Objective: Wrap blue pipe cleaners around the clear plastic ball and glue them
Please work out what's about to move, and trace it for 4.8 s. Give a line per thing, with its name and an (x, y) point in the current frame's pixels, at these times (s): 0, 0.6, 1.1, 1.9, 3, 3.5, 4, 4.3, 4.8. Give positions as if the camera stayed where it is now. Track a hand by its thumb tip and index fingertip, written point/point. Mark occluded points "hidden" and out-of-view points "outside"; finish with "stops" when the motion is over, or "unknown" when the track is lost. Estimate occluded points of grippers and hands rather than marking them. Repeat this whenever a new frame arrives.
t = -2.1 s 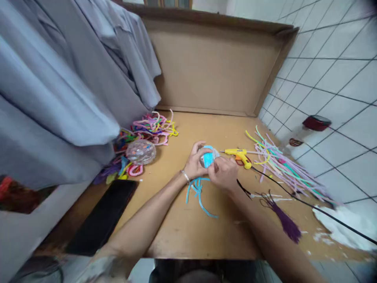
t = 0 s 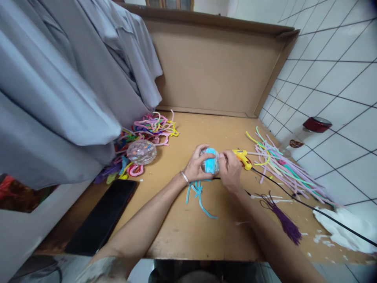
left hand: (214, 176)/(214, 158) (215, 175)/(214, 158) (212, 168)/(210, 152) stops
right hand: (221, 155)/(217, 157) (221, 151)/(212, 151) (219, 155)/(215, 157) (213, 163)/(213, 168) (212, 164)/(212, 165) (212, 164)/(212, 165) (211, 162)/(209, 156) (213, 162)/(206, 159) (216, 163)/(207, 162)

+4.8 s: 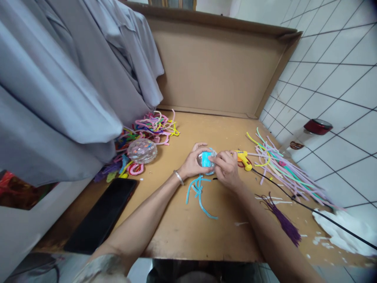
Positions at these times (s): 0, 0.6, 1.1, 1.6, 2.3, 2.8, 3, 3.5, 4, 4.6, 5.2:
left hand: (212, 170)/(211, 153) (213, 172)/(212, 155) (214, 178)/(215, 161) (213, 178)/(216, 163) (213, 179)/(218, 164) (213, 178)/(216, 162) (213, 178)/(216, 162) (214, 178)/(215, 161) (213, 174)/(214, 157) (213, 171)/(212, 155) (214, 173)/(215, 158)
right hand: (216, 164)/(207, 162) (217, 162)/(208, 163) (221, 154)/(212, 155) (222, 154)/(211, 154) (218, 155)/(209, 152) (222, 154)/(208, 153) (219, 154)/(208, 155) (221, 155)/(210, 154) (216, 157)/(211, 156) (208, 163)/(210, 153) (220, 153)/(213, 148)

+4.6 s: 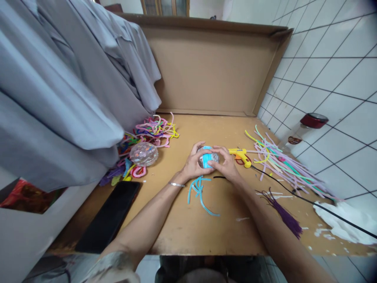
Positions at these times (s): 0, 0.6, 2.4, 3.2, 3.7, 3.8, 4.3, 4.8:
right hand: (207, 161)/(209, 152) (218, 151)/(212, 147) unknown

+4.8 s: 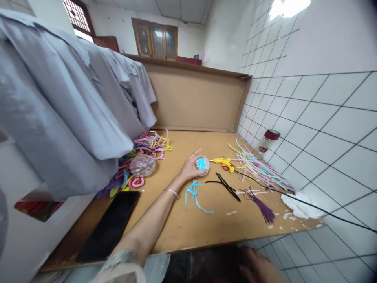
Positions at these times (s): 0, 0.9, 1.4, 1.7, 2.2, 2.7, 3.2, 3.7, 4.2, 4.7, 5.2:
left hand: (205, 171)/(204, 158) (204, 172)/(203, 159) (204, 172)/(203, 159) (204, 172)/(204, 160) (203, 171)/(203, 159) (203, 171)/(202, 159) (202, 170)/(203, 159) (200, 159)/(201, 159) stops
right hand: (242, 264)/(238, 253) (213, 160)/(212, 154) (202, 162)/(201, 158) (202, 163)/(201, 158) (203, 163)/(202, 157) (201, 164)/(202, 158) (202, 164)/(202, 158) (202, 165)/(202, 159) (201, 166)/(201, 159) (202, 165)/(202, 158) (206, 161)/(204, 158)

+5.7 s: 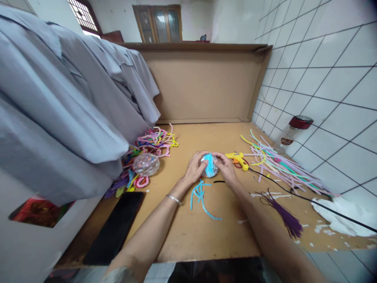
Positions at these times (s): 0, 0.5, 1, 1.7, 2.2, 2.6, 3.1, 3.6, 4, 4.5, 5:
left hand: (207, 161)/(210, 154) (214, 174)/(212, 154) (213, 176)/(211, 155) (213, 178)/(212, 155) (214, 178)/(212, 156) (214, 175)/(211, 155) (213, 175)/(211, 156) (214, 176)/(213, 157) (213, 178)/(211, 153) (214, 177)/(212, 157) (214, 178)/(215, 163)
right hand: (212, 160)/(212, 155) (213, 162)/(212, 155) (211, 162)/(211, 154) (211, 162)/(211, 154) (212, 163)/(211, 156) (211, 162)/(210, 155) (214, 161)/(210, 157) (217, 160)/(209, 157) (215, 162)/(206, 161) (215, 163)/(207, 162) (223, 153)/(216, 153)

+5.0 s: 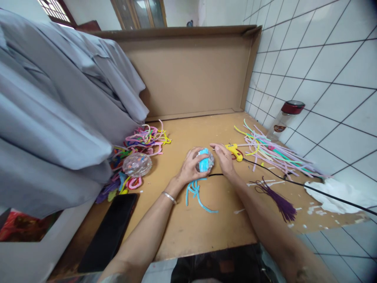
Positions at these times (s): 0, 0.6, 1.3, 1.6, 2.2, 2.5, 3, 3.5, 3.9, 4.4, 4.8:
left hand: (209, 171)/(209, 157) (206, 172)/(208, 163) (206, 170)/(208, 162) (207, 172)/(208, 162) (208, 176)/(208, 165) (207, 174)/(207, 164) (207, 174)/(207, 164) (207, 173)/(207, 163) (207, 173)/(206, 162) (208, 173)/(205, 160) (207, 171)/(204, 159)
right hand: (216, 146)/(209, 146) (212, 145)/(202, 150) (212, 146)/(201, 150) (211, 148)/(201, 153) (211, 145)/(201, 152) (211, 148)/(200, 154) (212, 148)/(201, 154) (213, 147)/(202, 150) (212, 150)/(201, 151) (207, 154)/(197, 156) (210, 152)/(201, 153)

